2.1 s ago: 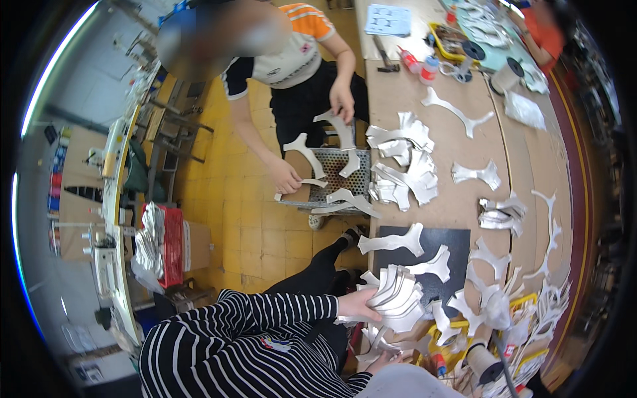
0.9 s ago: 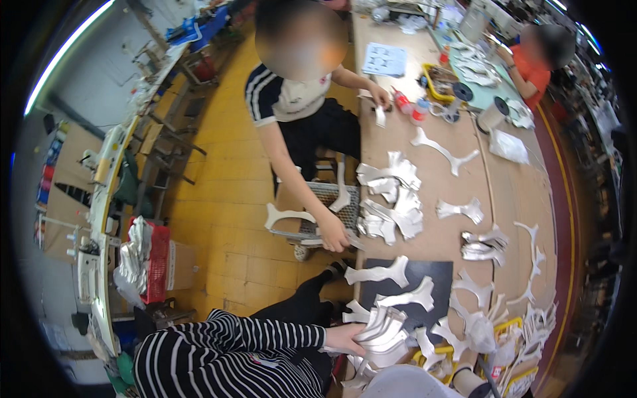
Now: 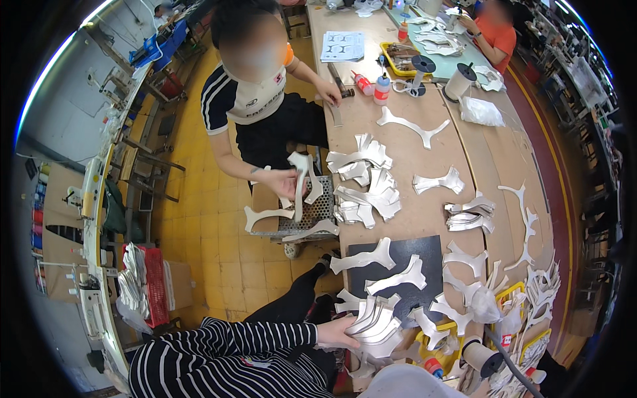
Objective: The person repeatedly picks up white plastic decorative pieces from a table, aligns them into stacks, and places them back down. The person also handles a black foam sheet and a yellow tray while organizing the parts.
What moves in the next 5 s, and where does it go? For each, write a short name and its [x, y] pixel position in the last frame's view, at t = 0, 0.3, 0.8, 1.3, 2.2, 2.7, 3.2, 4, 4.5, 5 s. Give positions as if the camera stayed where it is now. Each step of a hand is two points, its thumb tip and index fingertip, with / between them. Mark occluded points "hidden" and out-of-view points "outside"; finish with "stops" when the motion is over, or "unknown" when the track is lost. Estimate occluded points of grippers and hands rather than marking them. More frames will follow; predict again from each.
large fanned bunch of white Y-shaped pieces: [376, 324] [377, 326] [355, 323] [361, 327] [362, 330] [374, 337] [374, 341] [364, 344] [364, 358] [362, 358]
left hand: [358, 345]/[371, 322] [360, 347]/[372, 324] [339, 339]/[351, 319] [343, 345]/[356, 324] [345, 347]/[357, 325] [356, 356]/[371, 333] [354, 358]/[369, 337] [342, 357]/[358, 339] [334, 364]/[356, 346] [329, 364]/[354, 347]
right hand: [380, 369]/[394, 367] [389, 368]/[403, 361] [392, 370]/[392, 366] [385, 367]/[384, 361] [400, 384]/[404, 382] [400, 389]/[405, 387] [375, 363]/[384, 357] [359, 370]/[372, 365] [387, 371]/[397, 367] [385, 364]/[392, 364]

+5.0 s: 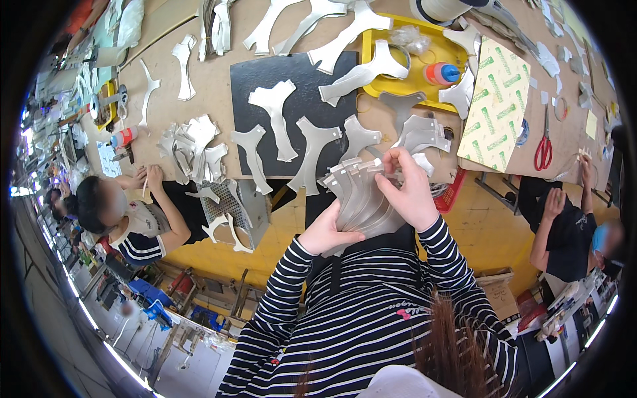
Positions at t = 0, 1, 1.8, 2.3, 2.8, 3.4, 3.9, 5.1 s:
large fanned bunch of white Y-shaped pieces: [363, 199] [353, 232] [365, 224] [363, 222] [360, 228] [353, 227] [326, 234] [340, 228]
small stack of white Y-shaped pieces: [358, 137] [358, 137] [358, 137] [358, 137] [358, 137] [358, 137] [358, 137] [347, 166]
thin grey-backed Y-shaped piece: [378, 167] [403, 165] [396, 164] [426, 151] [429, 117] stops
grey-backed Y-shaped piece: hidden [404, 188] hidden hidden [425, 162] [356, 184] [368, 153] [367, 153]
left hand: [362, 238]/[358, 193] [339, 253]/[350, 224] [352, 254]/[357, 232] [350, 254]/[356, 230] [344, 260]/[352, 239] [337, 260]/[343, 240] [322, 262]/[325, 241] [334, 262]/[340, 239]
right hand: [376, 175]/[385, 161] [424, 178]/[424, 165] [412, 168]/[425, 162] [446, 157]/[447, 151] [443, 175]/[436, 162] [371, 191]/[373, 184] [381, 147]/[384, 139] [367, 157]/[379, 143]

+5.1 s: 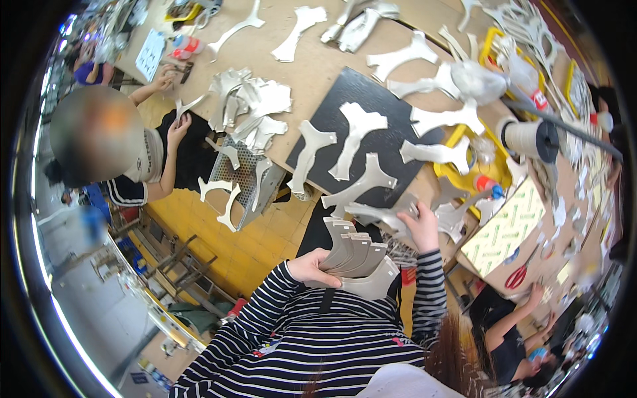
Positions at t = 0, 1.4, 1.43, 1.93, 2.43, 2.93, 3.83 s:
large fanned bunch of white Y-shaped pieces: [356, 261] [303, 211] [303, 212] [314, 211] [310, 209] [304, 201] [311, 195]
small stack of white Y-shaped pieces: [390, 215] [317, 46] [318, 46] [320, 40] [306, 34] stops
left hand: [338, 286]/[350, 269] [290, 244]/[302, 221] [290, 245]/[302, 221] [304, 244]/[314, 220] [300, 242]/[310, 219] [291, 233]/[303, 211] [300, 231]/[313, 212]
right hand: [399, 214]/[413, 208] [343, 46]/[352, 48] [347, 47]/[355, 49] [358, 45]/[363, 42] [318, 43]/[323, 34] [317, 44]/[321, 38] [318, 42]/[321, 33]

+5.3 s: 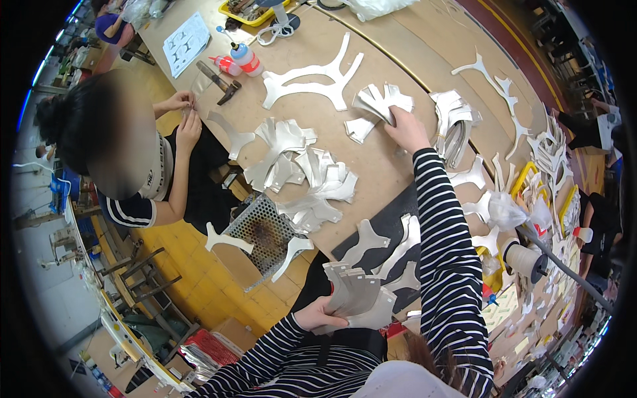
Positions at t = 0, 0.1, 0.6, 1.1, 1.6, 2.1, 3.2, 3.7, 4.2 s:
large fanned bunch of white Y-shaped pieces: [358, 295] [359, 295] [356, 288] [392, 265] [407, 297] [379, 311] [384, 309] stops
small stack of white Y-shaped pieces: [378, 105] [376, 107] [376, 108] [386, 121] stops
thin grey-backed Y-shaped piece: hidden hidden hidden hidden [459, 308] [459, 308] [450, 311] [429, 314] [437, 310]
left hand: [344, 325]/[355, 303] [343, 325]/[354, 304] [346, 317]/[353, 296] [388, 300]/[386, 273] [398, 327]/[398, 306] [368, 335]/[368, 315] [380, 335]/[379, 315] stops
right hand: [389, 127]/[391, 118] [384, 125]/[389, 114] [391, 123]/[399, 109] [445, 277]/[441, 268] [431, 314]/[437, 306] [402, 331]/[404, 324] [453, 317]/[458, 312] [437, 322]/[441, 309] [444, 319]/[450, 312]

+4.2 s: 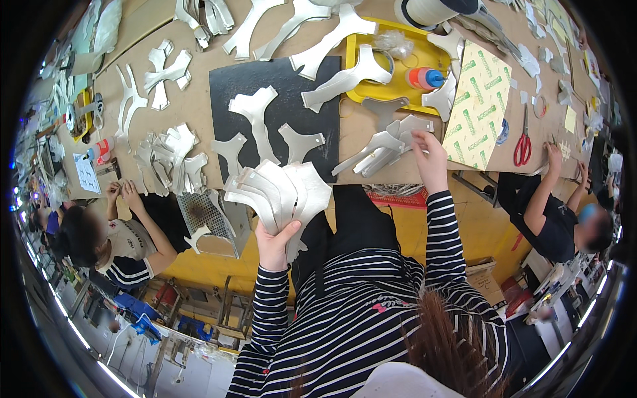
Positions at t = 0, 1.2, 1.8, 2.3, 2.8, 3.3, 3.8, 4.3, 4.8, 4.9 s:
large fanned bunch of white Y-shaped pieces: [281, 195] [302, 189] [302, 199] [285, 202] [277, 204] [254, 205] [256, 206] [237, 198] [227, 178] [223, 176]
thin bunch of white Y-shaped pieces: hidden [345, 189] [373, 163] [367, 162] [371, 160] [338, 167] [290, 202] [264, 208] [300, 123] [334, 97]
left hand: [299, 223]/[284, 203] [319, 221]/[307, 195] [327, 235]/[312, 208] [312, 233]/[295, 210] [307, 233]/[290, 211] [284, 229]/[267, 212] [283, 216]/[272, 206] [262, 218]/[259, 200] [259, 190]/[248, 176] [253, 188]/[242, 175]
right hand: [415, 145]/[415, 133] [358, 174]/[342, 173] [394, 148]/[394, 142] [379, 154]/[378, 136] [371, 162]/[368, 157] [339, 183]/[329, 177] [306, 239]/[293, 238] [283, 252]/[271, 252] [310, 155]/[289, 150] [336, 120]/[318, 113]

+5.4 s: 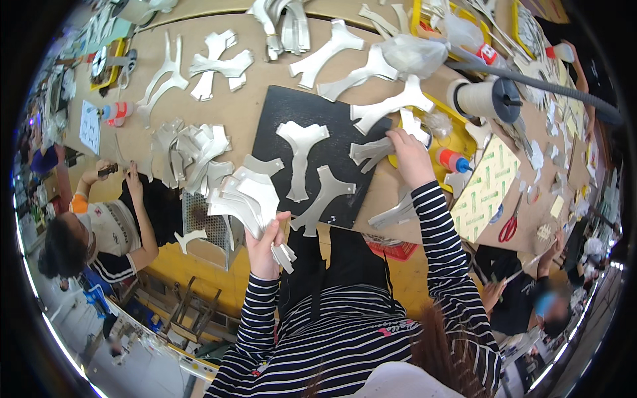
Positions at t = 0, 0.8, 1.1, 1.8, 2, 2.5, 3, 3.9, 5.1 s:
large fanned bunch of white Y-shaped pieces: [247, 201] [233, 211] [228, 215] [223, 208] [222, 209] [223, 209] [226, 211] [232, 216] [233, 214]
stack of long white Y-shaped pieces: [390, 142] [366, 87] [271, 70] [249, 66] [253, 66] [249, 67] [239, 70] [249, 71] [234, 70]
left hand: [274, 220]/[265, 206] [259, 226]/[256, 214] [252, 231]/[250, 219] [242, 229]/[243, 213] [241, 228]/[241, 211] [242, 229]/[243, 213] [245, 233]/[247, 217] [253, 238]/[254, 223] [253, 236]/[255, 221]
right hand: [399, 153]/[392, 136] [355, 99]/[355, 98] [259, 60]/[261, 62] [240, 70]/[253, 59] [247, 69]/[260, 51] [241, 69]/[244, 68] [230, 62]/[232, 58] [251, 71]/[249, 63] [238, 88]/[234, 90]

